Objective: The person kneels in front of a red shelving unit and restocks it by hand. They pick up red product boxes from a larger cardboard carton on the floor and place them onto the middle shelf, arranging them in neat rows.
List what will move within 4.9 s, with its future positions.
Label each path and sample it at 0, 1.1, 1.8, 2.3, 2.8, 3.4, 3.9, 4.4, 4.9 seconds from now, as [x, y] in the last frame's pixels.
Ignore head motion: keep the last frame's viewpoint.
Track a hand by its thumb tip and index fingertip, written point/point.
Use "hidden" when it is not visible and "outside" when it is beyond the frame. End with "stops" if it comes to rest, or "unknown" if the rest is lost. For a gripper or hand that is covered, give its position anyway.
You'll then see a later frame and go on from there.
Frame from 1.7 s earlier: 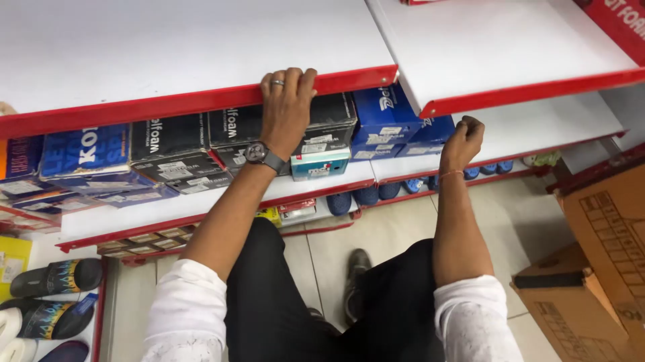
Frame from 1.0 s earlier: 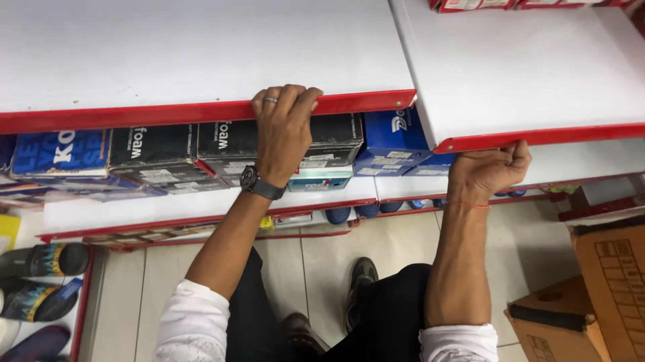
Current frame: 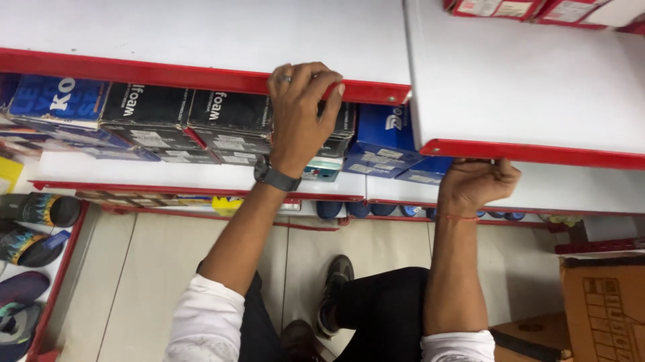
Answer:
red Promex shoe box: hidden hidden hidden hidden hidden hidden hidden outside [604, 56]
left hand: [341, 88]/[338, 80] [469, 111]/[469, 101] [461, 105]/[461, 97] [458, 96]/[449, 94] [483, 83]/[464, 36] outside outside outside [553, 21]/[524, 40]
right hand: [508, 156]/[500, 148] [561, 83]/[543, 89] [546, 89]/[537, 92] [576, 101]/[565, 103] [553, 32]/outside outside outside outside outside

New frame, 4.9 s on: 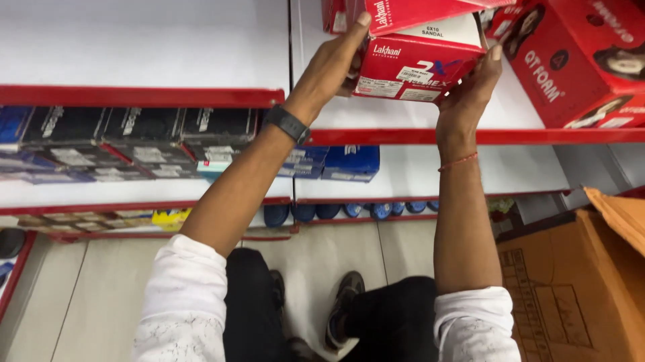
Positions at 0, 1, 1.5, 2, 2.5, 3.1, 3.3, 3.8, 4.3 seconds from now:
red Promex shoe box: [421, 50] [414, 120] [403, 166] [394, 236] [374, 208] [365, 157] [361, 154] [366, 158] [367, 161]
left hand: [360, 26]/[371, 46] [361, 178]/[338, 120] [339, 255]/[321, 185] [339, 312]/[327, 237] [346, 256]/[328, 207] [348, 166]/[331, 133] [336, 166]/[323, 136] [338, 164]/[332, 143] [336, 166]/[331, 144]
right hand: [499, 54]/[472, 31] [448, 202]/[434, 178] [443, 274]/[422, 244] [410, 318]/[413, 280] [406, 260]/[397, 238] [402, 137]/[390, 130] [399, 135]/[388, 124] [404, 142]/[394, 134] [404, 149]/[391, 141]

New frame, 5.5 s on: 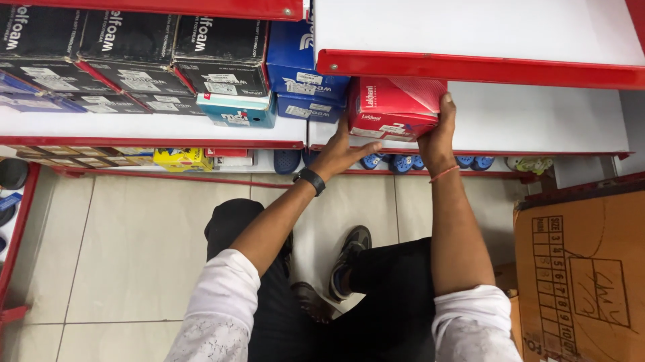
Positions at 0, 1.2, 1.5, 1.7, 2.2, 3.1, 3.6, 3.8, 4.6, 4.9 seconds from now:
red Promex shoe box: [395, 108] [413, 111] [394, 106] [390, 106] [388, 111] [395, 146] stops
left hand: [381, 147]/[353, 104] [387, 135]/[371, 112] [370, 124]/[354, 102] [367, 122]/[350, 109] [368, 128]/[345, 129] [362, 142]/[339, 136] [386, 85]/[366, 59] [389, 16]/outside outside outside
right hand: [455, 92]/[426, 82] [464, 100]/[441, 90] [440, 94]/[417, 88] [437, 93]/[415, 87] [437, 93]/[421, 86] [461, 112]/[450, 116] [516, 74]/[501, 85] [526, 3]/[513, 5] outside outside

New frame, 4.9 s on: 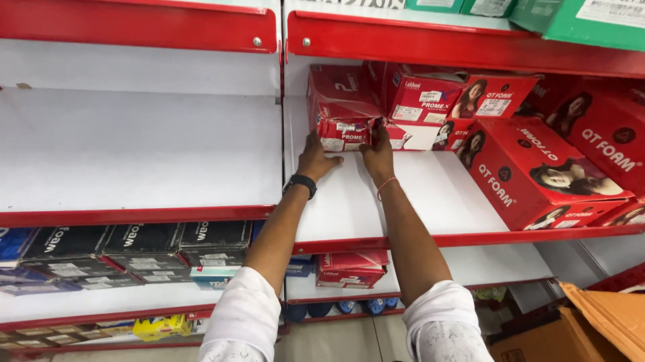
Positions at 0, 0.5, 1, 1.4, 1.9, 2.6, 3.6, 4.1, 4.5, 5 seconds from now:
red Promex shoe box with crumpled end: [343, 109] [345, 122] [356, 161] [361, 172] [356, 166] [388, 182] outside [438, 296] [402, 264] [395, 263]
left hand: [342, 161]/[316, 127] [340, 168]/[320, 144] [327, 218]/[319, 192] [320, 213]/[317, 200] [338, 161]/[321, 154] [355, 199]/[339, 154] outside/[421, 360] [419, 300]/[408, 267] [399, 293]/[369, 256] [380, 292]/[365, 275]
right hand: [363, 146]/[379, 124] [374, 151]/[379, 142] [391, 201]/[389, 193] [409, 212]/[400, 203] [392, 167]/[381, 181] [431, 201]/[416, 187] outside [478, 308]/[465, 302] [430, 262]/[418, 259] [431, 264]/[416, 267]

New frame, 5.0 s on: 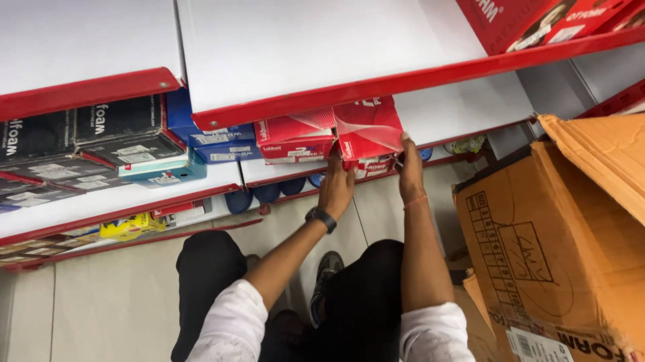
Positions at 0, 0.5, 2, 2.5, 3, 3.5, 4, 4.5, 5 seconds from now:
left hand: [355, 167]/[338, 153] [365, 189]/[340, 153] [355, 145]/[342, 140] [357, 148]/[343, 142] [354, 172]/[337, 143] [344, 84]/[347, 72] outside outside outside
right hand: [411, 130]/[394, 137] [388, 132]/[397, 138] [321, 63]/[324, 64] [329, 85]/[330, 82] [345, 130]/[342, 114] outside outside outside outside

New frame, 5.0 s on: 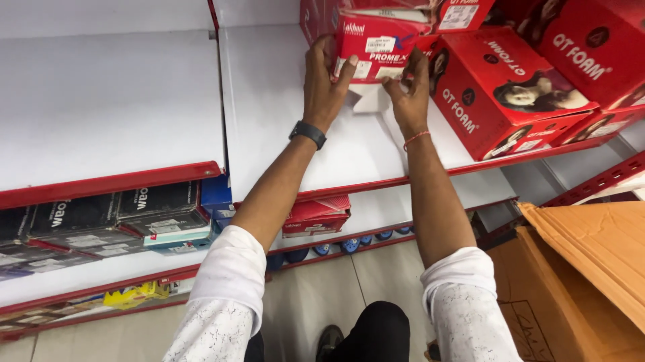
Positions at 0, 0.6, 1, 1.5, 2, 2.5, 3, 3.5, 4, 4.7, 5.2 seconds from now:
red Promex shoe box with loose lid: [375, 40] [373, 55] [361, 101] [354, 135] [356, 133] [363, 135] [402, 185] [452, 287] [423, 249] [380, 198] [375, 192]
left hand: [358, 60]/[328, 34] [360, 124]/[327, 89] [340, 172]/[315, 138] [341, 199]/[309, 162] [312, 123]/[315, 118] [333, 158]/[322, 126] [369, 261]/[338, 193] outside/[388, 286] [406, 277]/[380, 237] [369, 236]/[346, 205] [362, 231]/[370, 206]
right hand: [383, 80]/[407, 42] [381, 139]/[417, 85] [377, 160]/[404, 142] [370, 186]/[392, 175] [407, 163]/[388, 147] [411, 175]/[394, 163] [443, 261]/[438, 262] outside/[494, 336] [472, 291]/[462, 275] [400, 201]/[392, 199] [379, 214]/[384, 197]

